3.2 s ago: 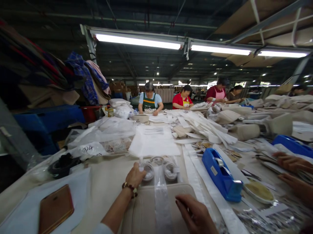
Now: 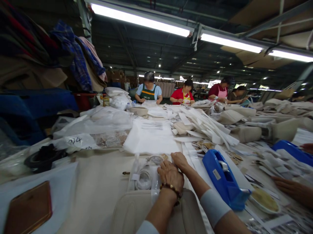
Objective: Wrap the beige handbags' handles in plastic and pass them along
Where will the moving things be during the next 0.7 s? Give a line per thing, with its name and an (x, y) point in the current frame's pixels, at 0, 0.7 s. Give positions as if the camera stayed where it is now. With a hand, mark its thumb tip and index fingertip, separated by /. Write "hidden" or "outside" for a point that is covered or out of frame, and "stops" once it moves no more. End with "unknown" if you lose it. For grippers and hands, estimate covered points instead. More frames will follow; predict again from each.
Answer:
left hand: (174, 171)/(171, 166) (146, 154)/(145, 149)
right hand: (168, 159)/(170, 157) (177, 180)/(175, 173)

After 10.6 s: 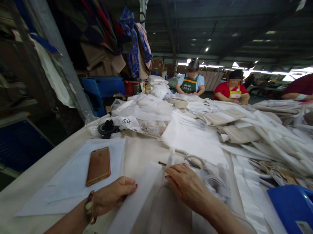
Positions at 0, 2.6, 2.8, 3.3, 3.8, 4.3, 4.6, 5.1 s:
beige handbag with wrapped coiled straps: (183, 211) (174, 190) (176, 194) (175, 190) (178, 192) (180, 196) (182, 198) (183, 200)
white foam wrapping strip: (138, 198) hidden (151, 206) (160, 191) (163, 191) (164, 188) (163, 188) (164, 185)
right hand: (169, 175)/(166, 178) (162, 171)/(159, 166) (162, 174)/(160, 173) (162, 169)/(161, 169) (163, 168)/(161, 171) (165, 166)/(164, 170) stops

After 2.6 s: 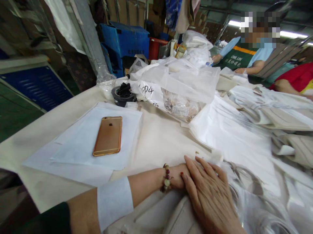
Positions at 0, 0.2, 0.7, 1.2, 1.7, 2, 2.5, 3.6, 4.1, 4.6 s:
beige handbag with wrapped coiled straps: (208, 218) (208, 220) (209, 217) (216, 224) (215, 228) (217, 231) (218, 233) (235, 213) (250, 213) (231, 219)
white foam wrapping strip: hidden (163, 211) (177, 192) (180, 194) (182, 190) (183, 194) (186, 191) hidden hidden hidden
right hand: (190, 176)/(184, 164) (189, 179)/(182, 171) (191, 175)/(184, 168) (194, 175)/(184, 170) (195, 170)/(188, 171) (196, 169)/(190, 170) (195, 168)/(189, 171) (207, 172)/(196, 168) (204, 168)/(202, 164) (207, 164)/(203, 157)

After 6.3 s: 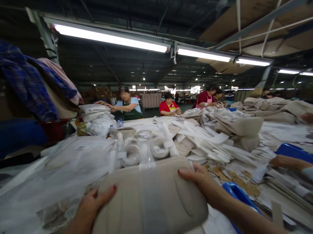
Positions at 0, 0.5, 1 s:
beige handbag with wrapped coiled straps: (149, 192) (148, 132) (149, 140)
left hand: (118, 173)/(121, 174) (136, 131)/(136, 131) (140, 141)/(138, 140)
right hand: (180, 173)/(174, 169) (158, 125)/(160, 124) (157, 132)/(162, 130)

